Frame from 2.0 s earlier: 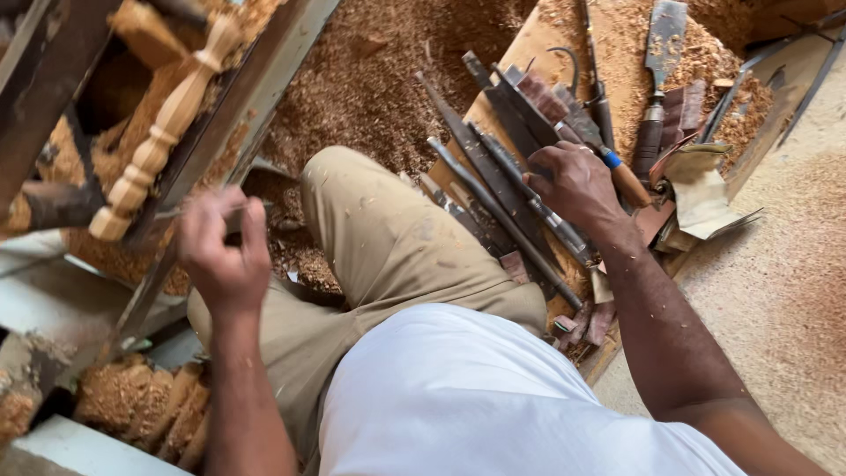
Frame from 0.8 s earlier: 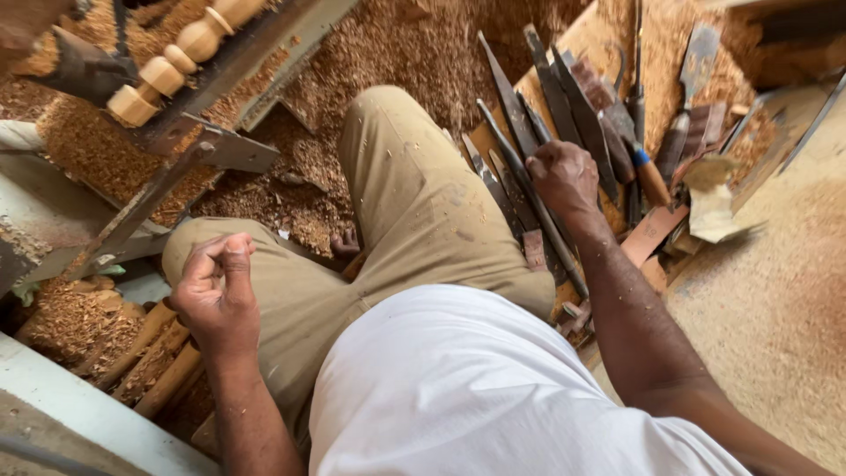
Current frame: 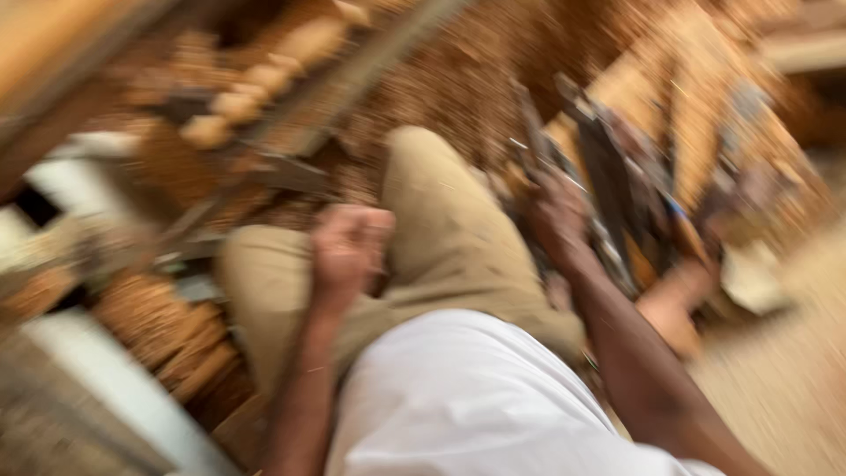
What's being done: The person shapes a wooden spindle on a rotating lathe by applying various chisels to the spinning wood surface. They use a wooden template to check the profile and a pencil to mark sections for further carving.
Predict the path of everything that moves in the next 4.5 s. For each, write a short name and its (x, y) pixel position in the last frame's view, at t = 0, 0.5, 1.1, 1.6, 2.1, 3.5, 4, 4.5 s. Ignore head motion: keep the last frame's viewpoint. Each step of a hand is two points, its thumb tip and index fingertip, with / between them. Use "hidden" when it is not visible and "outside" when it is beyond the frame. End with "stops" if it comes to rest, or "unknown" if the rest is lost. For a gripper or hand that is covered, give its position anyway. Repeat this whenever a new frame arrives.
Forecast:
long steel rod chisel with threaded end: (553, 198) (454, 191) (301, 183) (312, 183) (350, 161) (313, 185) (295, 203) (269, 223)
left hand: (380, 217)/(385, 227) (404, 104)/(438, 120) (158, 25)/(193, 15) (160, 1)/(217, 11) outside (165, 2)/(220, 8) (147, 21)/(199, 28) (118, 50)/(170, 54)
right hand: (538, 190)/(532, 177) (440, 155)/(448, 126) (300, 209)/(288, 162) (300, 207)/(296, 158) (341, 178)/(334, 127) (294, 216)/(291, 162) (269, 238)/(267, 182) (247, 260)/(246, 205)

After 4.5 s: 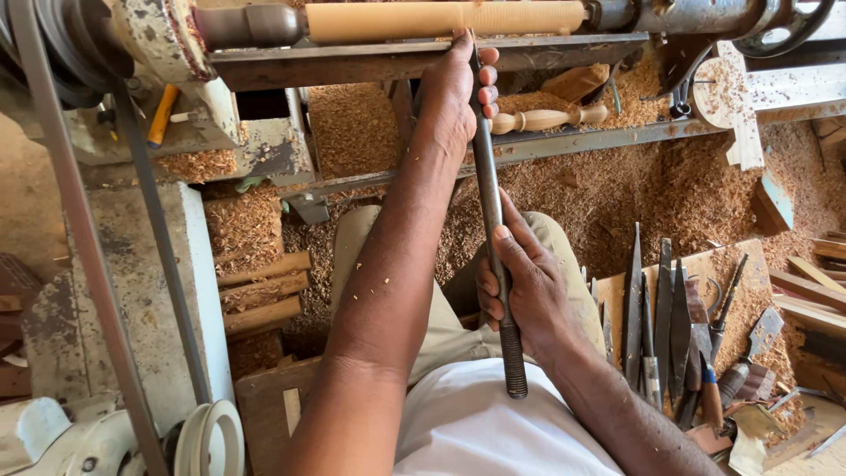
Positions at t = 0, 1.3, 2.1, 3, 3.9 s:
long steel rod chisel with threaded end: (492, 214) (426, 215) (384, 220) (388, 215) (394, 214)
left hand: (463, 30)/(491, 57) (385, 28)/(415, 52) (345, 28)/(378, 57) (359, 25)/(388, 54) (355, 27)/(387, 53)
right hand: (501, 235)/(500, 193) (419, 235)/(423, 192) (389, 226)/(366, 266) (392, 219)/(368, 257) (412, 213)/(391, 254)

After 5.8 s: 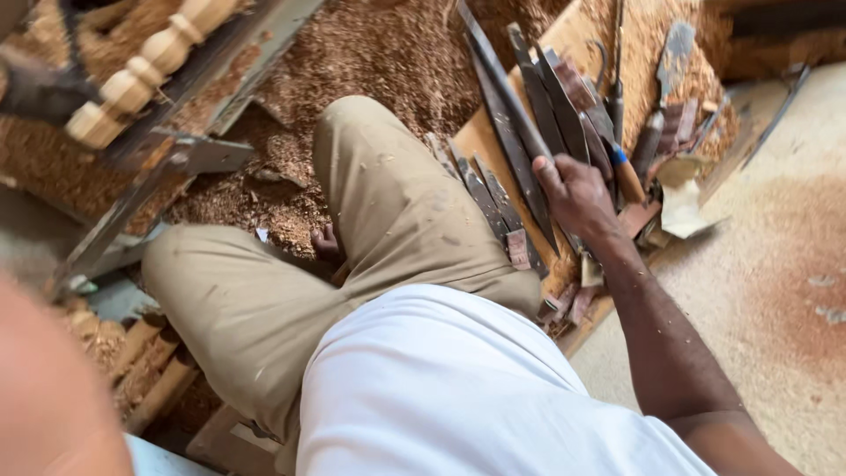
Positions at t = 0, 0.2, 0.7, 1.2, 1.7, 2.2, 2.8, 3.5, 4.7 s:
long steel rod chisel with threaded end: (531, 139) (520, 174) (510, 199) stops
wide flat chisel with dark wooden handle: (587, 130) (587, 130) (598, 134) (580, 134) (595, 166) (419, 156) (182, 41) (184, 42) (161, 70)
left hand: outside outside/(253, 7) outside (229, 107)/(205, 108) (241, 137)/(226, 147) (379, 99)/(389, 87) outside outside (35, 3)/outside
right hand: (538, 162)/(550, 186) (525, 200)/(543, 215) (604, 141)/(614, 147) (565, 156)/(590, 141) (589, 209)/(604, 197) (438, 220)/(441, 169) (176, 69)/(137, 10) (189, 55)/(157, 12) (154, 91)/(117, 46)

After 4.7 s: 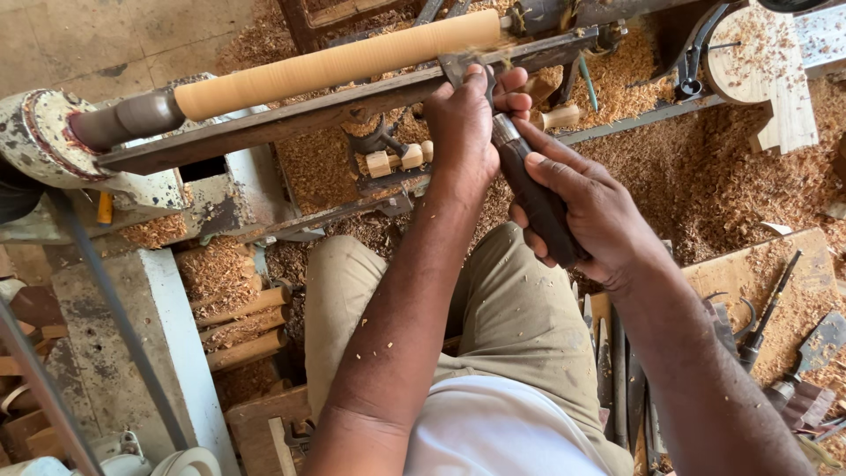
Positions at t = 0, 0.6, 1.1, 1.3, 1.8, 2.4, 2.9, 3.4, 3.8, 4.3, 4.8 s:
wide flat chisel with dark wooden handle: (506, 136) (478, 140) (458, 141) (451, 144) (426, 148) (404, 154) (390, 154) (375, 155) (354, 161) (336, 162) (319, 166)
left hand: (475, 67)/(489, 71) (446, 68)/(464, 73) (429, 70)/(447, 75) (425, 76)/(440, 77) (402, 79)/(418, 80) (379, 85)/(397, 87) (368, 82)/(387, 85) (352, 85)/(368, 89) (332, 94)/(349, 91) (314, 94)/(330, 94) (300, 95)/(320, 97)
right hand: (539, 160)/(520, 119) (504, 165)/(489, 123) (485, 167)/(471, 126) (476, 171)/(461, 129) (448, 176)/(435, 133) (422, 183)/(415, 140) (407, 183)/(397, 140) (388, 184)/(381, 142) (363, 189)/(356, 149) (339, 191)/(339, 148) (320, 193)/(321, 152)

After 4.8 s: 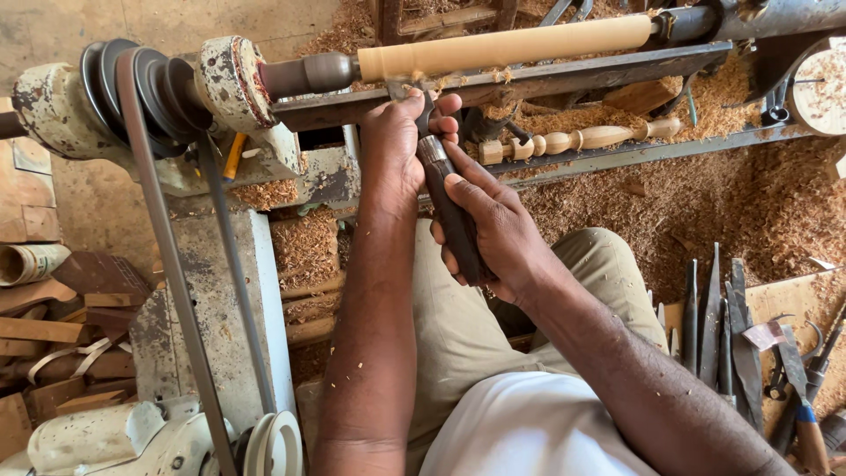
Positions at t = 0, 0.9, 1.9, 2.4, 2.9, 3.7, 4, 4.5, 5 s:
wide flat chisel with dark wooden handle: (432, 156) (418, 162) (423, 158) (440, 155) (456, 154) (433, 158) (424, 160) (421, 164) (438, 164)
left hand: (415, 89)/(430, 93) (401, 95)/(418, 99) (406, 92)/(421, 96) (423, 88)/(437, 93) (439, 88)/(452, 92) (416, 92)/(430, 96) (407, 93)/(422, 98) (404, 97)/(419, 101) (419, 97)/(435, 100)
right hand: (456, 177)/(446, 141) (434, 188)/(432, 149) (442, 181)/(433, 145) (463, 178)/(454, 142) (480, 178)/(469, 143) (454, 181)/(447, 143) (443, 185)/(436, 146) (439, 187)/(432, 150) (461, 186)/(451, 150)

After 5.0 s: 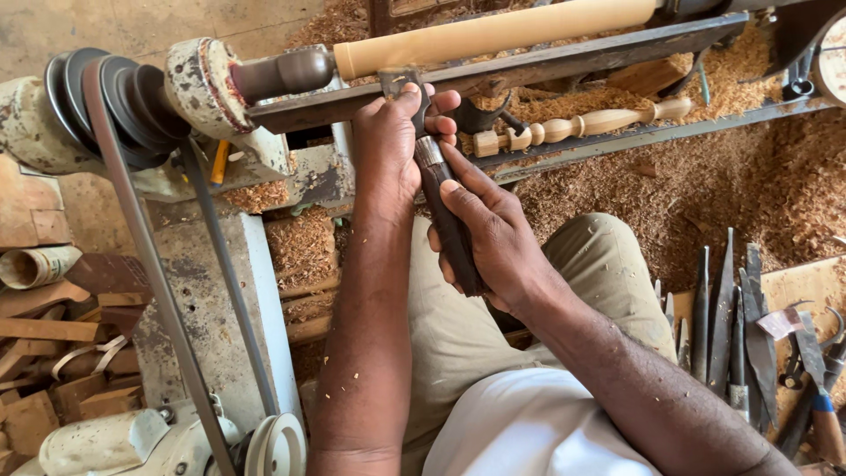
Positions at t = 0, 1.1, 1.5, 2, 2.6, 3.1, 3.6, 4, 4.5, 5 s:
wide flat chisel with dark wooden handle: (430, 157) (462, 151) (477, 150) (498, 156) (529, 148) (554, 142) (574, 143) (587, 146) (609, 140) (624, 134)
left hand: (409, 85)/(427, 88) (443, 75)/(461, 79) (460, 73)/(473, 76) (480, 78)/(492, 83) (513, 75)/(524, 77) (538, 68)/(549, 69) (559, 67)/(567, 69) (571, 69)/(579, 74) (595, 66)/(600, 67) (604, 55)/(608, 60)
right hand: (452, 184)/(443, 143) (490, 179)/(477, 136) (509, 179)/(494, 135) (531, 184)/(517, 141) (566, 177)/(550, 137) (592, 173)/(576, 133) (616, 171)/(597, 131) (630, 175)/(609, 132) (658, 169)/(633, 126) (675, 164)/(649, 122)

